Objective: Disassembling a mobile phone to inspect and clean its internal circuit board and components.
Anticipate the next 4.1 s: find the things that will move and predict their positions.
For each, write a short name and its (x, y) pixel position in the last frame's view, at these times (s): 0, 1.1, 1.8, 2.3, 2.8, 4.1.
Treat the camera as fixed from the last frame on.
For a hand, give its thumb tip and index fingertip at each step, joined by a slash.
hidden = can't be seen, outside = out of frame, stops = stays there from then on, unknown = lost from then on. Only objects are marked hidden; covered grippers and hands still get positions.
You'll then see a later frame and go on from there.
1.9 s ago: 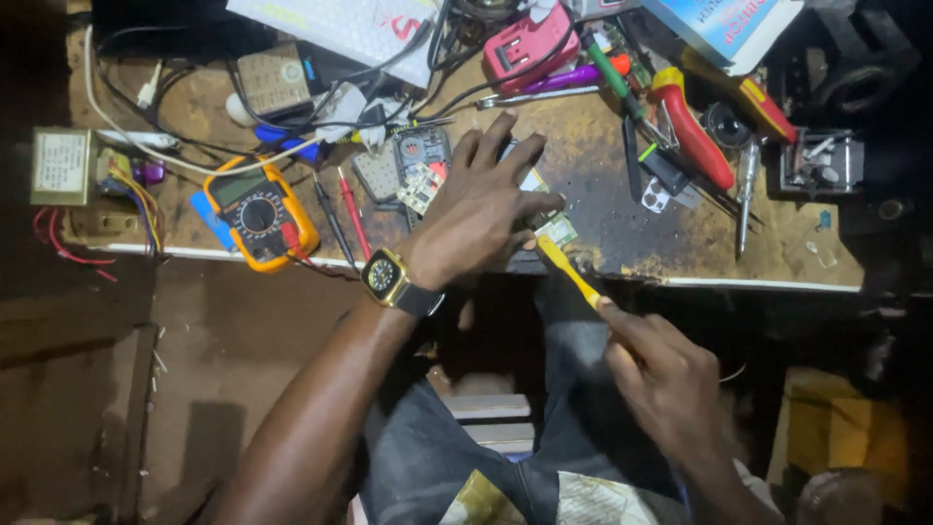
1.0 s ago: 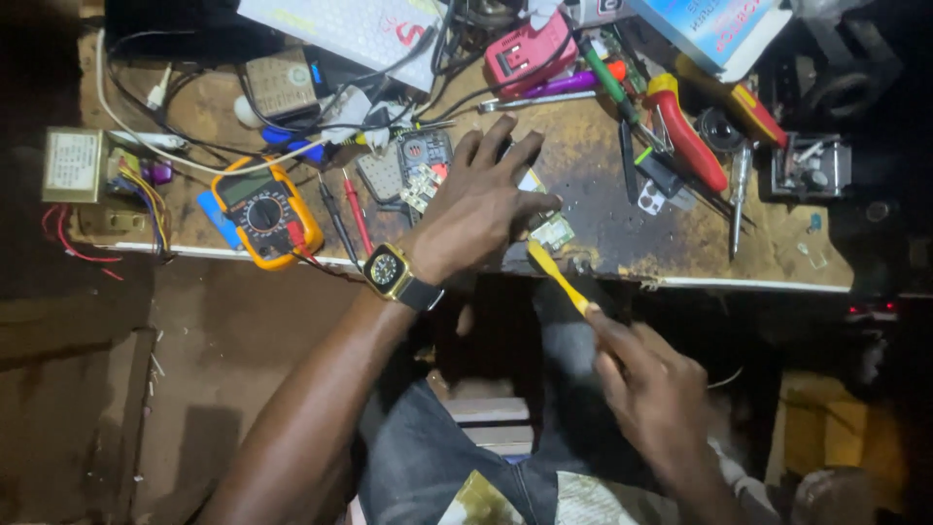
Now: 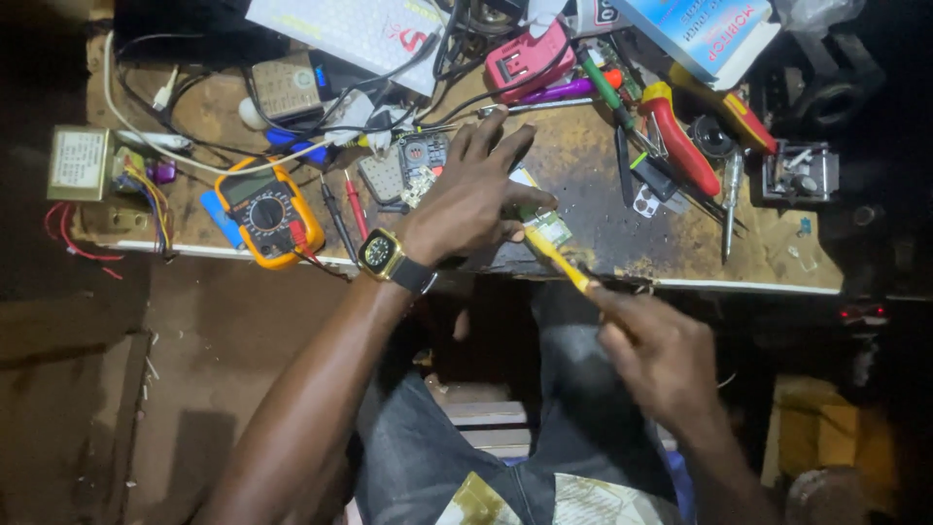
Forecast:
yellow toothbrush: (579, 279) (570, 298) (586, 290) (598, 286) (602, 289) (589, 277)
left hand: (522, 234)/(547, 207) (505, 219)/(556, 199) (518, 229)/(553, 203) (517, 229)/(552, 202) (484, 207)/(550, 201) (503, 221)/(551, 205)
right hand: (606, 321)/(597, 291) (612, 334)/(591, 297) (620, 338)/(604, 295) (636, 334)/(622, 295) (645, 329)/(631, 289) (627, 318)/(611, 281)

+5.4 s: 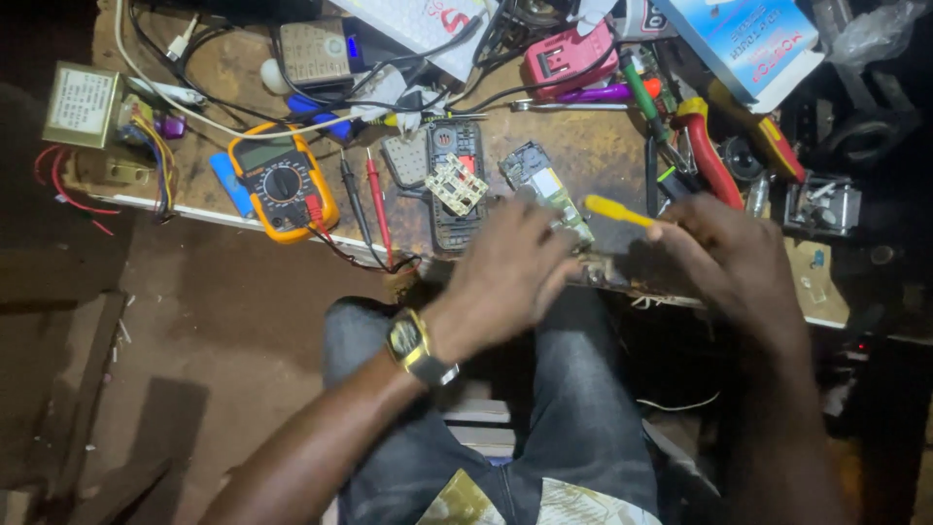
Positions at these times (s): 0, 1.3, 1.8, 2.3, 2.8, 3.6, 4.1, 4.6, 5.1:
yellow toothbrush: (650, 223) (638, 197) (648, 211) stops
left hand: (576, 267)/(575, 238) (555, 291)/(555, 252) (513, 197)/(515, 193) (517, 208)/(519, 197) (527, 175)/(517, 178) (535, 182)/(516, 183) (523, 184)/(515, 188) (530, 183)/(519, 190) (531, 183)/(517, 191)
right hand: (651, 231)/(656, 218) (639, 216)/(648, 200) (533, 205)/(549, 171) (530, 196)/(550, 169) (528, 188)/(547, 170) (534, 191)/(546, 174) stops

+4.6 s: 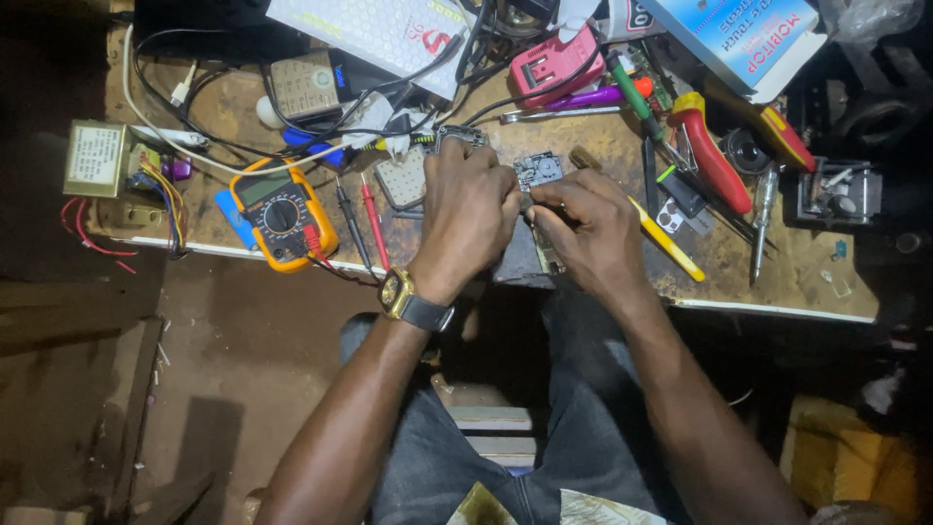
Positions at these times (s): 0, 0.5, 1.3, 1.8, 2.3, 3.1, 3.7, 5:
left hand: (520, 199)/(510, 207) (521, 199)/(508, 207) (517, 194)/(508, 203) (500, 176)/(499, 176) (502, 186)/(502, 189) (519, 194)/(507, 203) (492, 179)/(493, 176) (516, 195)/(510, 200)

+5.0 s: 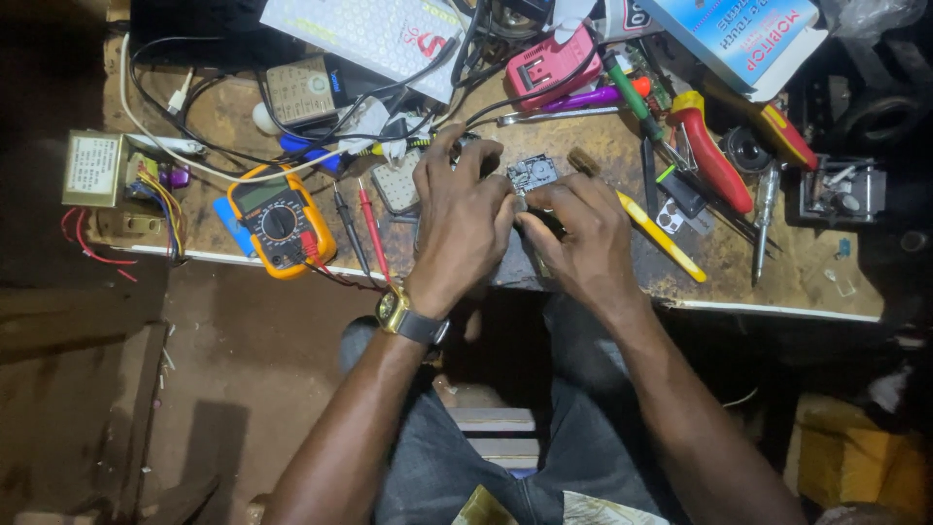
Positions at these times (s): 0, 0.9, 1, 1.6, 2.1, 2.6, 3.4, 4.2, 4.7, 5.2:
left hand: (512, 197)/(506, 203) (507, 194)/(505, 197) (505, 194)/(505, 199) (485, 195)/(497, 186) (507, 198)/(500, 201) (508, 198)/(501, 202) (513, 201)/(499, 202) (507, 200)/(495, 190) (515, 215)/(501, 205) (500, 191)/(507, 177)
right hand: (517, 211)/(524, 200) (517, 212)/(527, 197) (517, 211)/(527, 197) (522, 210)/(528, 192) (518, 213)/(521, 195) (516, 212)/(520, 196) (517, 210)/(522, 194) (547, 213)/(546, 197) (533, 269)/(561, 226) (530, 275)/(560, 225)

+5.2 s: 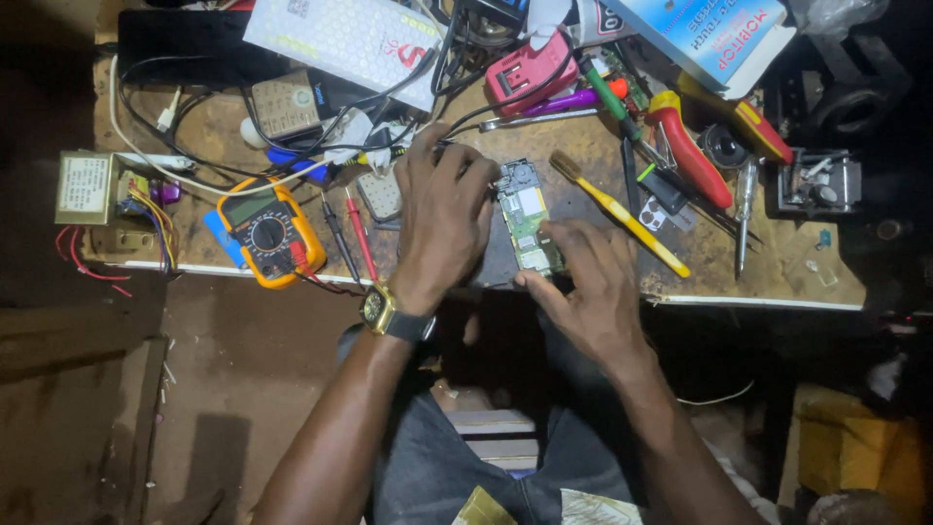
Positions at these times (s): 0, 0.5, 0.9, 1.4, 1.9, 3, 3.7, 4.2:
left hand: (484, 195)/(490, 182) (490, 207)/(481, 187) (491, 194)/(495, 177) (486, 204)/(489, 196) (518, 182)/(520, 177) (515, 179)/(510, 187) (509, 188)/(511, 188) (495, 171)/(510, 161)

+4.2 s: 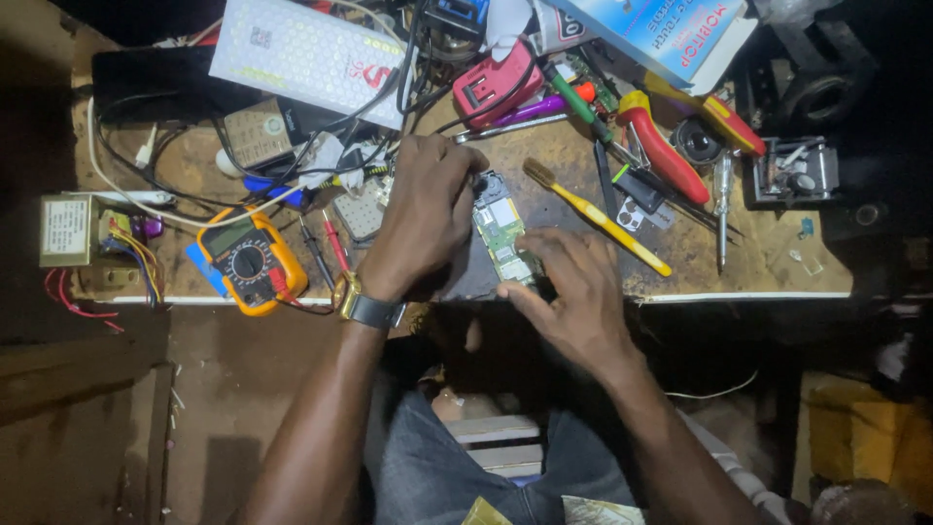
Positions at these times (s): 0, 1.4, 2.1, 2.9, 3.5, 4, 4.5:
left hand: (467, 183)/(480, 173) (473, 192)/(475, 182) (434, 165)/(443, 176) (480, 191)/(479, 189) (439, 180)/(438, 197) (447, 221)/(452, 210) (473, 254)/(469, 244)
right hand: (498, 284)/(516, 240) (483, 197)/(484, 172) (488, 201)/(491, 178) (483, 202)/(482, 178) (483, 201)/(485, 179) (475, 179)/(475, 179) (524, 214)/(513, 209)

